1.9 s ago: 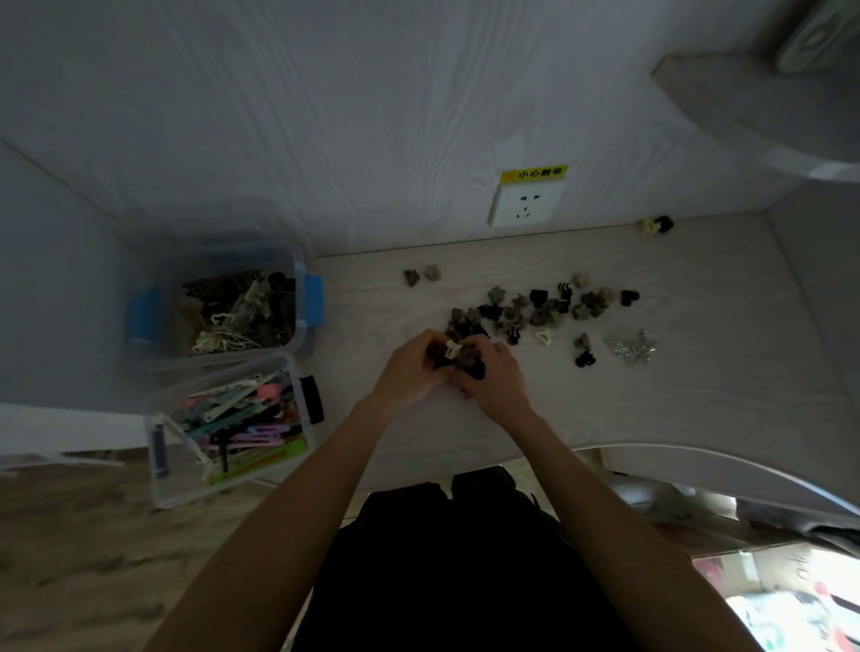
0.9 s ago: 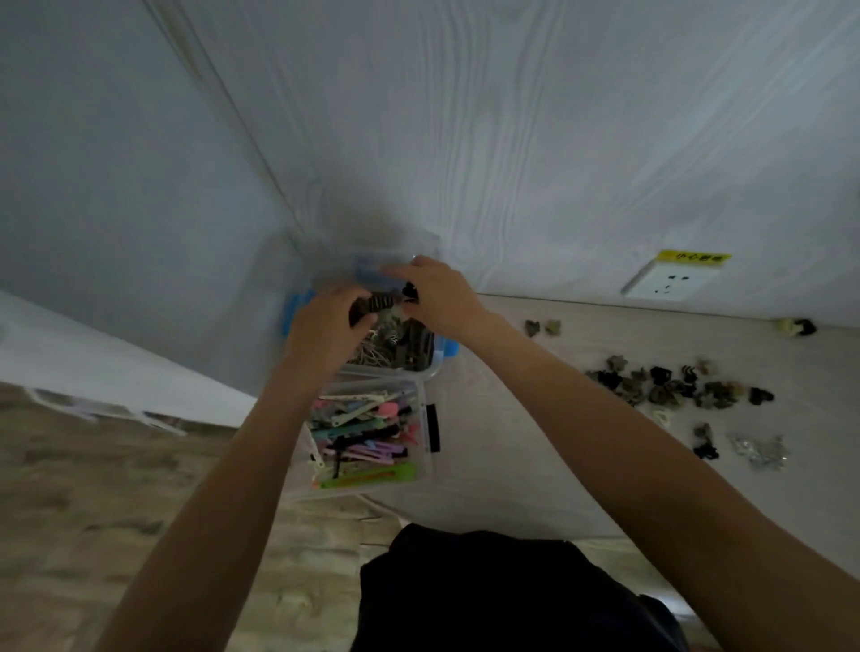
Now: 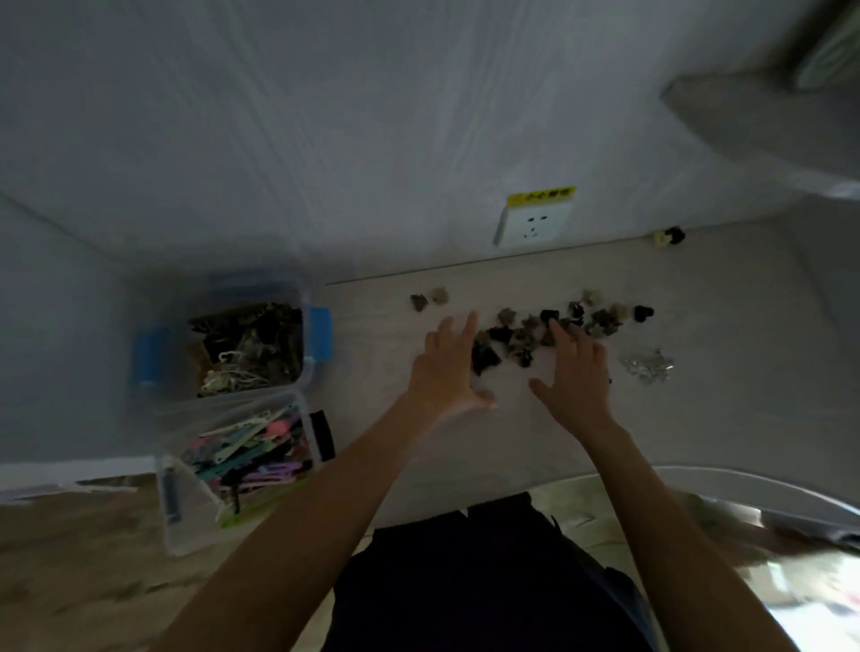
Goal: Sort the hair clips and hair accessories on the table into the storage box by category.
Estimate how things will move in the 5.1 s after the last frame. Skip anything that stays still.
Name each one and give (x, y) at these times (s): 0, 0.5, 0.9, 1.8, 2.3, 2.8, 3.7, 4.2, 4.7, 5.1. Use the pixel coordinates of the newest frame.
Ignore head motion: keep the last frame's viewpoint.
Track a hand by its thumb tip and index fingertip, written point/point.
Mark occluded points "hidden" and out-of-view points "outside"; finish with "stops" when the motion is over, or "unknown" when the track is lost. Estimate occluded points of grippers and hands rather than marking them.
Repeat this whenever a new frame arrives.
bunch of black and brown claw clips: (503, 347) (506, 352) (493, 353) (181, 337) hidden hidden hidden hidden hidden hidden
bunch of brown and black flower clips: hidden (505, 321) (505, 321) (505, 321) (505, 321) (505, 321) (476, 344) (433, 334) (238, 328) hidden
left hand: (499, 401)/(473, 312) (500, 375)/(484, 332) (486, 370)/(484, 338) (189, 351)/(172, 325) (291, 356)/(307, 336) (446, 325)/(453, 286) (485, 364)/(475, 333) (429, 344)/(425, 314) (216, 336)/(211, 321) (223, 357)/(217, 326)
right hand: (530, 377)/(557, 322) (509, 377)/(526, 334) (494, 365)/(498, 338) (227, 323)/(225, 299) (381, 339)/(362, 314) (593, 409)/(614, 371) (479, 356)/(477, 320) (425, 353)/(430, 313) (245, 336)/(242, 295) (276, 350)/(257, 332)

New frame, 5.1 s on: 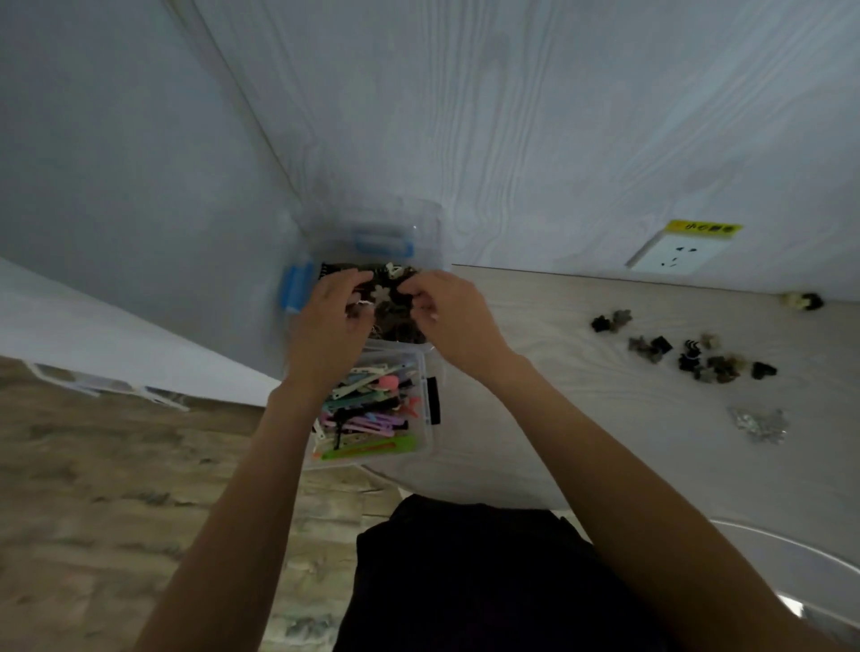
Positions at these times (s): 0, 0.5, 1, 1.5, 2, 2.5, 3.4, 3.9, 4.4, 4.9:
bunch of black and tan claw clips: (714, 363) (714, 363) (714, 363) (664, 357) (645, 363) (612, 371) (406, 297) (337, 287) hidden hidden
left hand: (369, 302)/(369, 273) (618, 366)/(630, 339) (667, 379)/(639, 304) (655, 370)/(652, 339) (620, 378)/(618, 345) (616, 386)/(609, 353) (412, 314)/(397, 275) (338, 312)/(329, 278) (400, 269)/(402, 262) (669, 407)/(678, 362)
right hand: (420, 308)/(405, 288) (688, 412)/(684, 388) (715, 398)/(780, 351) (659, 373)/(669, 337) (655, 391)/(681, 331) (611, 395)/(617, 356) (413, 327)/(407, 276) (347, 281)/(329, 258) (456, 287)/(443, 269) (723, 426)/(757, 401)

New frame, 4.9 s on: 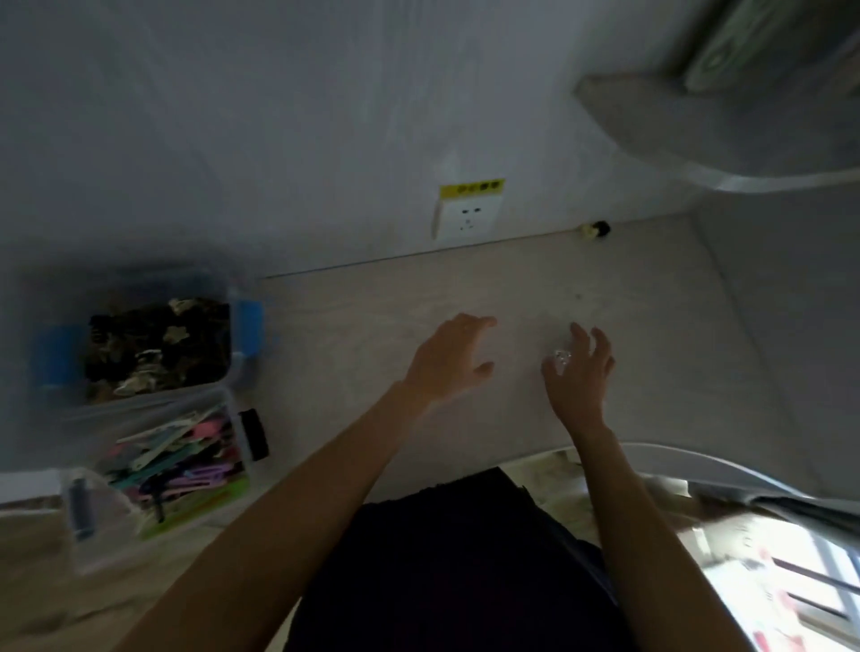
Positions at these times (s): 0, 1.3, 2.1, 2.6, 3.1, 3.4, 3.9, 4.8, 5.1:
clear lid with blue handle: (145, 282) (145, 282) (145, 282) (145, 282) (145, 282) (145, 282) (145, 282) (146, 265) (125, 318)
silver metal hair clip: (562, 359) (471, 340) (29, 361) outside outside outside outside outside hidden
black and cream clip pair: (595, 230) (534, 351) (190, 305) hidden hidden hidden hidden hidden hidden
left hand: (492, 363)/(492, 318) (467, 348)/(469, 333) (126, 347)/(118, 319) (96, 386)/(41, 347) (96, 383)/(43, 355) (103, 384)/(48, 358) (99, 385)/(46, 357) (148, 383)/(55, 342) (55, 380)/(20, 351)
right hand: (550, 362)/(571, 331) (526, 352)/(518, 342) (190, 314)/(163, 297) (116, 361)/(71, 319) (169, 325)/(153, 309) (130, 309)/(68, 297) (119, 352)/(129, 348) (192, 224)/(166, 215) (200, 354)/(176, 339)

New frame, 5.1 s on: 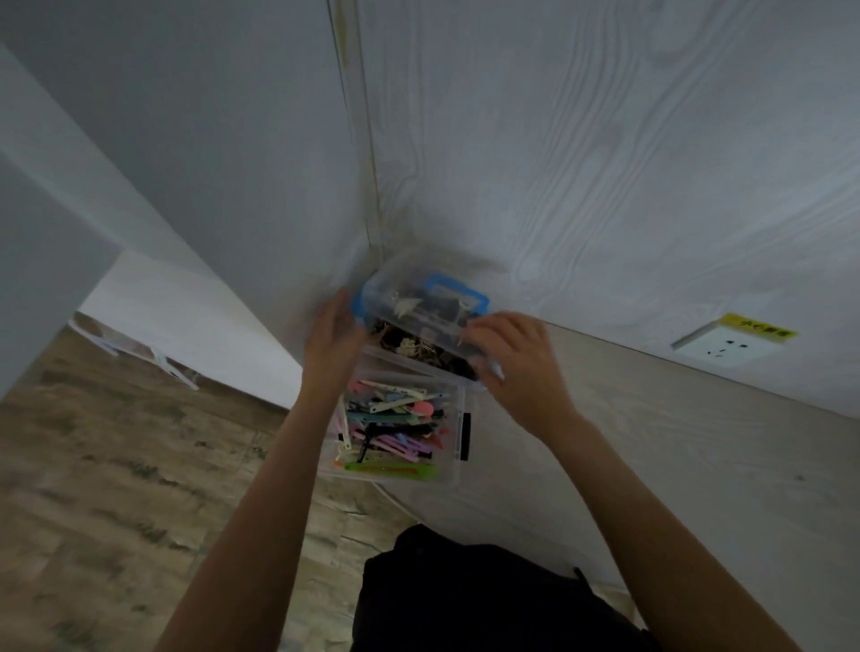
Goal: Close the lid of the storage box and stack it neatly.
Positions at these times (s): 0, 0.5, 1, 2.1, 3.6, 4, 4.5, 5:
clear storage box with blue latches: (423, 336) (423, 336) (464, 332) (486, 350) stops
clear lid with blue handle: (430, 298) (436, 317) (466, 319) (491, 322) stops
clear storage box with black latches: (394, 428) (394, 428) (394, 428) (394, 428) (451, 468) (443, 459) (454, 456) (455, 459)
clear lid with bear sticker: hidden hidden hidden hidden (465, 470) (448, 457) (455, 453) (458, 456)
left hand: (362, 318)/(349, 285) (385, 318)/(369, 291) (416, 323)/(396, 295) (317, 405)/(299, 375) (391, 453)/(382, 431) (395, 456)/(386, 424) (400, 455)/(379, 421) (394, 456)/(395, 429)
right hand: (473, 354)/(463, 334) (472, 351)/(472, 352) (521, 345)/(544, 315) (506, 447)/(515, 414) (474, 557)/(489, 451) (450, 522)/(458, 428) (510, 482)/(531, 458) (503, 496)/(525, 467)

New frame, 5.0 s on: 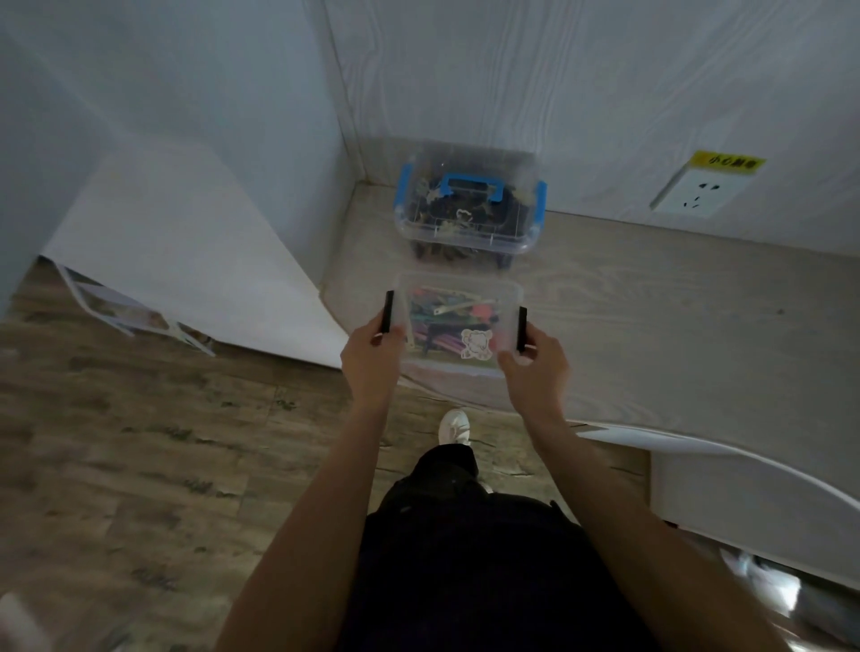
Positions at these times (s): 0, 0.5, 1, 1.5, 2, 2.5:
clear storage box with blue latches: (469, 214) (469, 214) (469, 214) (510, 238) (806, 354) outside
clear storage box with black latches: (454, 327) (479, 220) (472, 168) (520, 190) (834, 301) outside
clear lid with bear sticker: (456, 320) (482, 185) (474, 148) (525, 172) (855, 280) outside
left hand: (397, 325)/(396, 305) (404, 193)/(412, 166) (404, 160)/(397, 152) (465, 192)/(446, 186) (762, 287)/(730, 267) outside
right hand: (501, 347)/(519, 323) (556, 216)/(569, 189) (539, 183)/(558, 178) (593, 221)/(602, 225) outside outside

